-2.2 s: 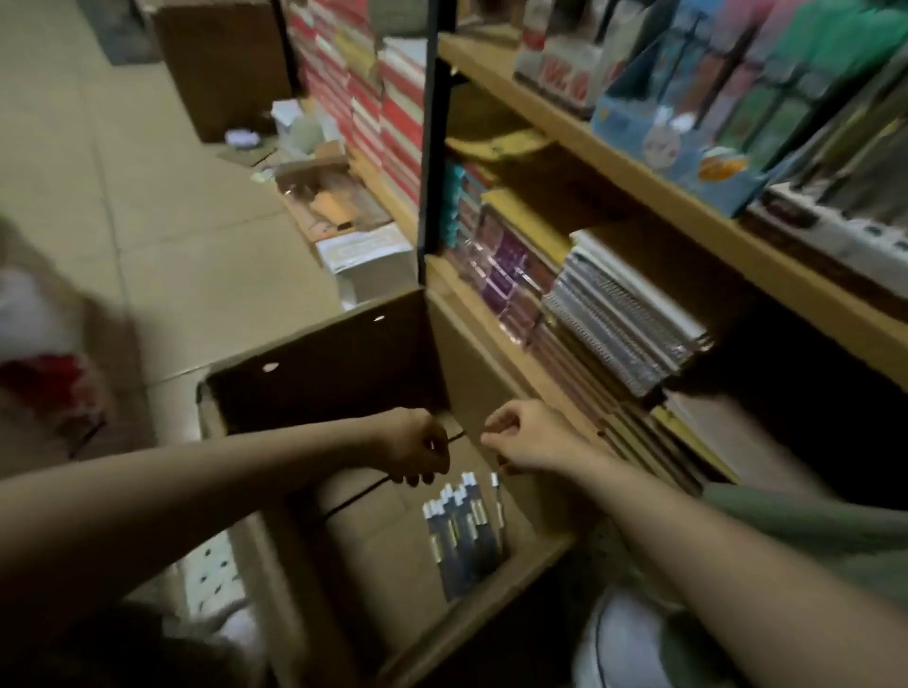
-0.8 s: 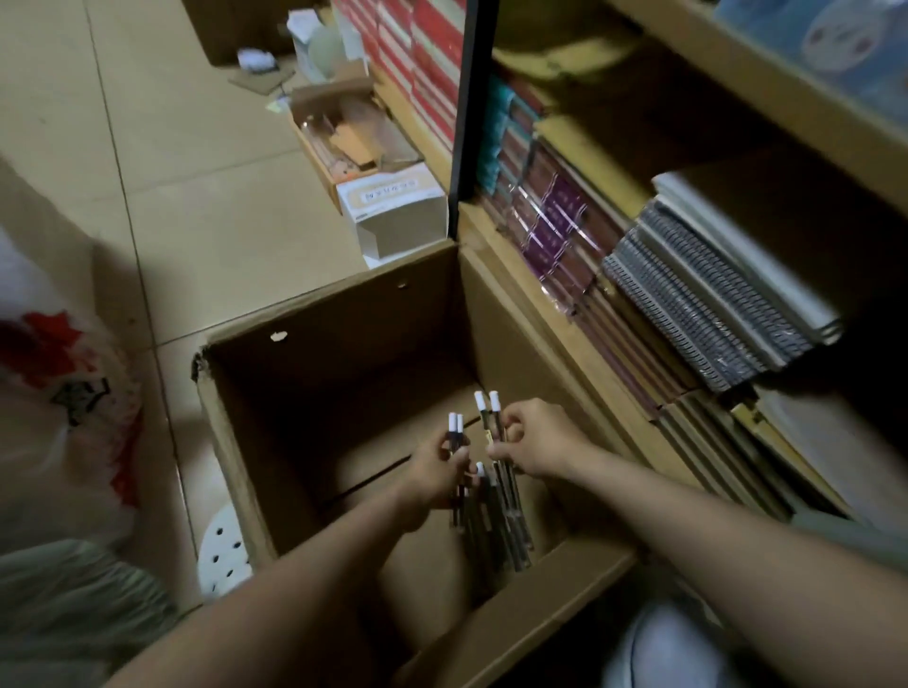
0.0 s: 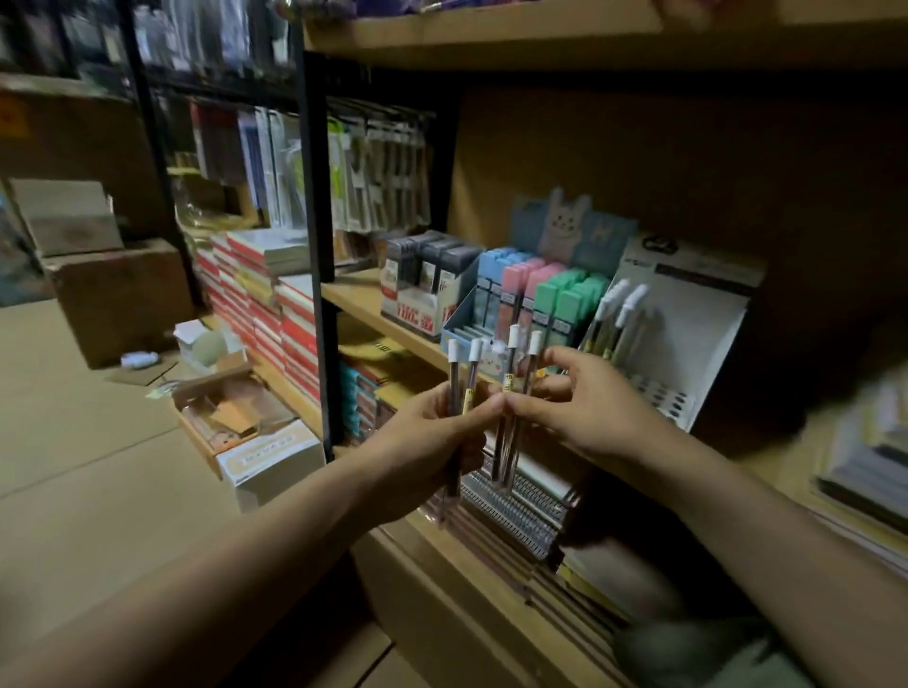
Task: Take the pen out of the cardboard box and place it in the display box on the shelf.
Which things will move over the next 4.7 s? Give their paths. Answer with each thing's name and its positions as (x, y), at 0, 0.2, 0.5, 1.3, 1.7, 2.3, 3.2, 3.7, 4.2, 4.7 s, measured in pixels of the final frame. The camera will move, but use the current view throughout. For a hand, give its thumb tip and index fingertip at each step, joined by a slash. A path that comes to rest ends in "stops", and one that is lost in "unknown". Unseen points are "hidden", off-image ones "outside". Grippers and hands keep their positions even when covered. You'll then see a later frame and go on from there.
white-capped pen: (522, 404) (553, 387) (612, 352) (659, 321) (656, 322) (642, 333) (645, 328) hidden hidden hidden
white-capped pen: (505, 400) (535, 381) (566, 372) (571, 375) (568, 375) (574, 374) (670, 321) (657, 323) (643, 331) (642, 332)
white-capped pen: (465, 411) (497, 400) (524, 396) (532, 391) (531, 391) (533, 391) (539, 390) (548, 389) (540, 375) (556, 368)
white-capped pen: (453, 411) (490, 403) (512, 393) (523, 390) (522, 389) (524, 389) (529, 390) (535, 399) (525, 394) (537, 389)
left hand: (502, 402)/(509, 403) (535, 403)/(547, 410) (564, 388)/(578, 409) (566, 391)/(575, 400) (565, 391)/(577, 401) (573, 389)/(578, 402) (550, 388)/(578, 371) (560, 400)/(583, 391) (550, 389)/(569, 384) (559, 390)/(579, 374)
right hand: (500, 399)/(503, 371) (526, 385)/(543, 352) (588, 340)/(634, 257) (670, 297)/(688, 270) (665, 297)/(680, 270) (656, 316)/(666, 273) (680, 298)/(707, 259) (666, 299)/(687, 268) (651, 313)/(664, 284) (665, 294)/(682, 264)

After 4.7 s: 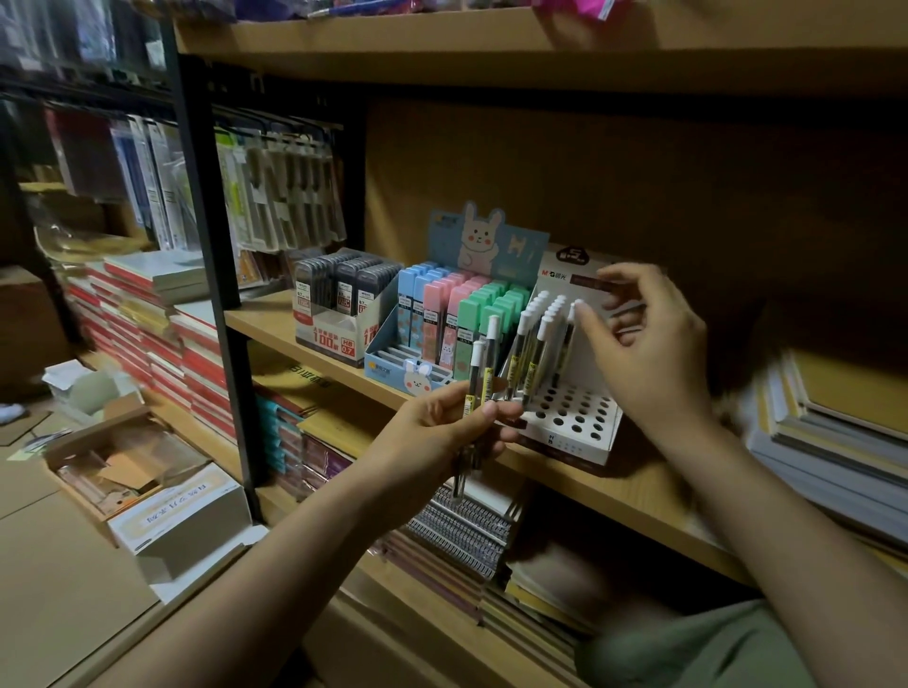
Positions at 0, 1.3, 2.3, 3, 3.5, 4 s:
white-capped pen: (485, 389) (571, 336) (563, 345) hidden hidden hidden
white-capped pen: (468, 411) (477, 402) (467, 392) (566, 335) (568, 342) (561, 350)
left hand: (490, 411)/(509, 392) (483, 400)/(513, 401) (481, 393)/(490, 383) (520, 412)/(511, 379) (526, 483)/(537, 407) (516, 476)/(541, 409)
right hand: (582, 305)/(595, 275) (576, 316)/(596, 277) (579, 315)/(592, 290) (569, 316)/(594, 270) (574, 321)/(587, 282) (565, 335)/(573, 301)

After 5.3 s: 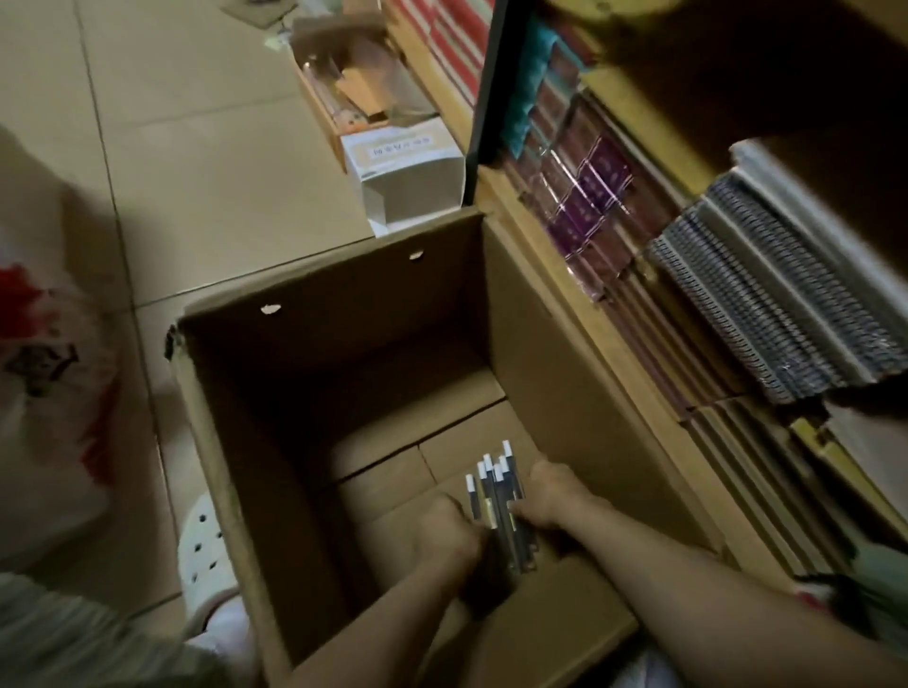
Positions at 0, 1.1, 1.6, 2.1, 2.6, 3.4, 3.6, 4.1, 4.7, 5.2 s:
white-capped pen: (519, 496) (506, 453) (848, 257) hidden outside hidden hidden hidden hidden hidden
white-capped pen: hidden (499, 470) (775, 298) outside outside outside hidden outside outside outside
white-capped pen: hidden (470, 472) (677, 277) outside outside outside outside outside outside outside
left hand: (482, 515)/(474, 515) (481, 457)/(488, 445) (763, 285)/(813, 191) outside outside unknown
right hand: (504, 501)/(522, 491) (484, 461)/(485, 448) (751, 266)/(758, 242) outside outside unknown

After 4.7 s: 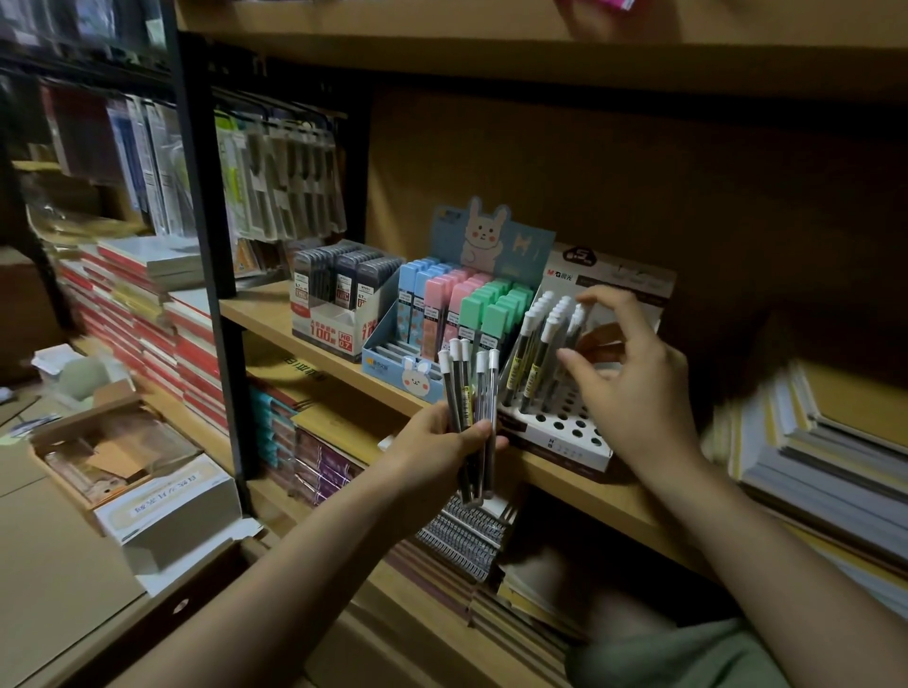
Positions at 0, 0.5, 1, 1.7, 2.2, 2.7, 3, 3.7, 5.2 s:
white-capped pen: (491, 420) (499, 415) (534, 400) (597, 360) (564, 372) (552, 377) hidden hidden hidden
white-capped pen: (481, 423) (489, 418) (502, 415) (471, 418) (469, 426) (488, 419) (515, 412) (612, 340) (590, 344)
white-capped pen: (470, 411) (476, 404) (491, 404) (461, 407) (457, 415) (477, 411) (501, 400) (481, 394) (484, 402)
white-capped pen: (461, 411) (467, 404) (480, 403) (451, 406) (446, 415) (465, 411) (489, 400) (473, 394) (472, 404)
white-capped pen: (455, 423) (460, 419) (470, 421) (440, 421) (437, 429) (453, 426) (476, 417) (464, 409) (460, 427)
left hand: (486, 428)/(495, 415) (494, 425)/(505, 412) (508, 430)/(528, 410) (473, 419)/(488, 413) (472, 427)/(487, 426) (488, 429)/(502, 426) (515, 425)/(535, 414) (498, 411)/(519, 407) (497, 419)/(515, 420)
right hand: (561, 356)/(575, 300) (576, 344)/(594, 283) (540, 376)/(551, 327) (603, 338)/(630, 289) (569, 352)/(581, 313) (556, 361)/(560, 318) (537, 372)/(557, 320) (625, 322)/(659, 262) (595, 312)/(608, 303)

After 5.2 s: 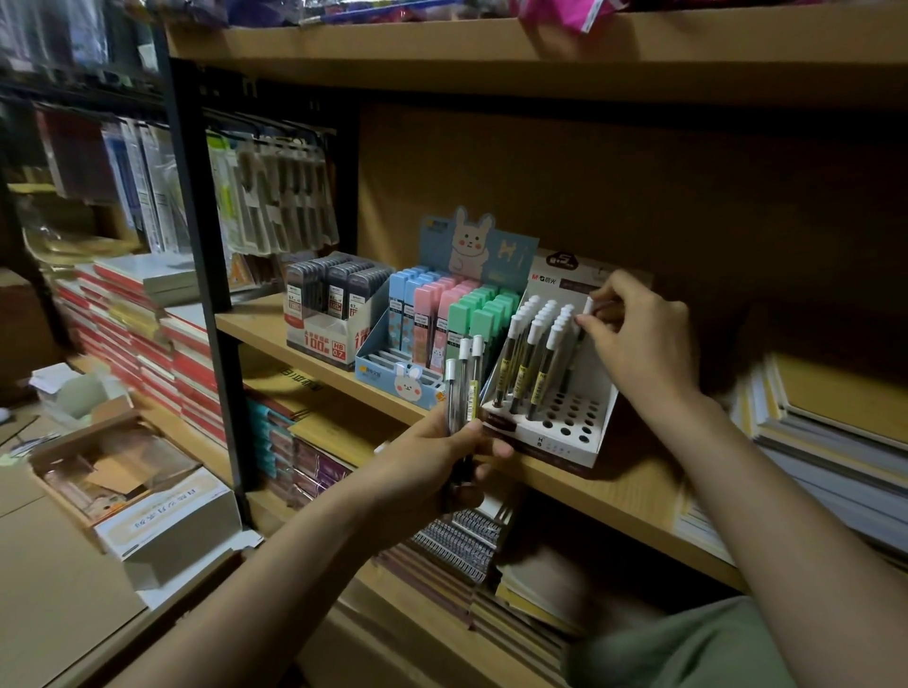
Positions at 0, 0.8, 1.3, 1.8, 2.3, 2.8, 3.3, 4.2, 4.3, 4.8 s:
white-capped pen: (472, 403) (553, 363) (604, 341) (588, 344) (571, 355) hidden hidden hidden hidden hidden
white-capped pen: (461, 406) (472, 395) (472, 391) (472, 400) (476, 398) (502, 382) (554, 362) (583, 348) (572, 353) (571, 358)
white-capped pen: (450, 428) (451, 415) (453, 424) (444, 428) (449, 438) (466, 428) (448, 426) (480, 405) (479, 407) (488, 400)
left hand: (485, 419)/(503, 420) (483, 415)/(503, 412) (471, 407)/(496, 411) (467, 411)/(487, 416) (484, 424)/(495, 409) (505, 422)/(508, 392) (471, 396)/(489, 415) (483, 413)/(498, 389) (481, 412)/(499, 393) (493, 411)/(521, 405)
right hand: (577, 313)/(589, 304) (562, 331)/(587, 287) (612, 312)/(640, 283) (595, 318)/(612, 296) (579, 336)/(580, 314) (521, 350)/(531, 305) (565, 335)/(587, 298) (590, 326)/(603, 294) (577, 334)/(589, 304) (580, 348)/(579, 312)

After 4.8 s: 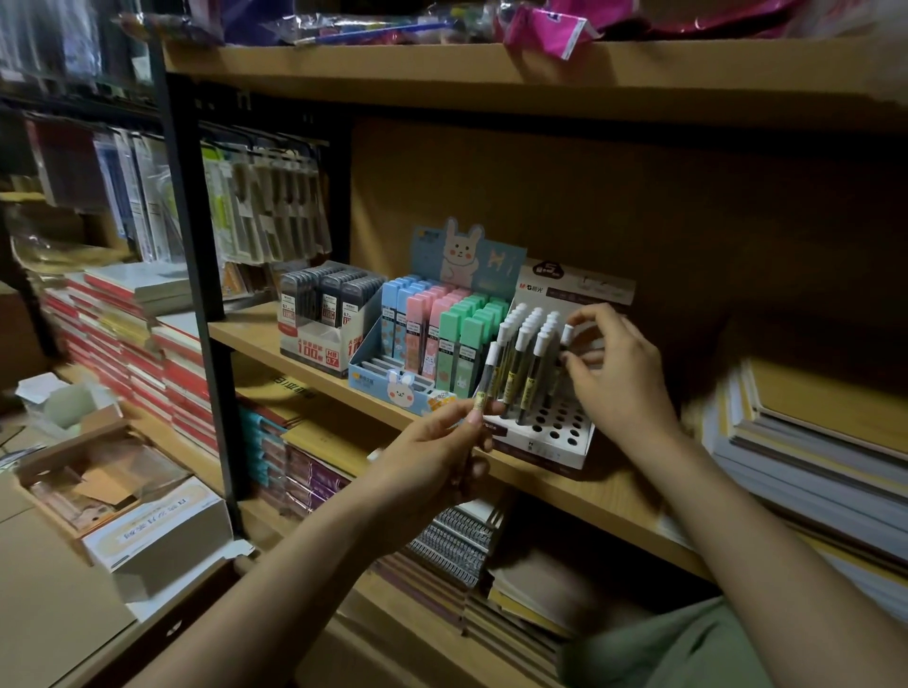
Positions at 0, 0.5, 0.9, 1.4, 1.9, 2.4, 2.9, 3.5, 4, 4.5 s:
white-capped pen: (478, 406) (492, 393) (591, 339) (570, 352) (556, 364) (556, 370) hidden hidden hidden hidden
left hand: (483, 416)/(510, 410) (497, 409)/(520, 401) (514, 438)/(507, 393) (530, 486)/(532, 420) (522, 487)/(534, 417) (507, 484)/(526, 424) (568, 385)/(566, 292) (542, 393)/(552, 293) (552, 373)/(545, 286) (324, 284)/(304, 246)
right hand: (566, 354)/(565, 320) (503, 366)/(511, 330) (599, 312)/(626, 270) (574, 329)/(592, 295) (559, 350)/(567, 315) (560, 360)/(562, 318) (548, 369)/(542, 293) (552, 357)/(541, 298) (547, 328)/(529, 283) (347, 263)/(362, 240)

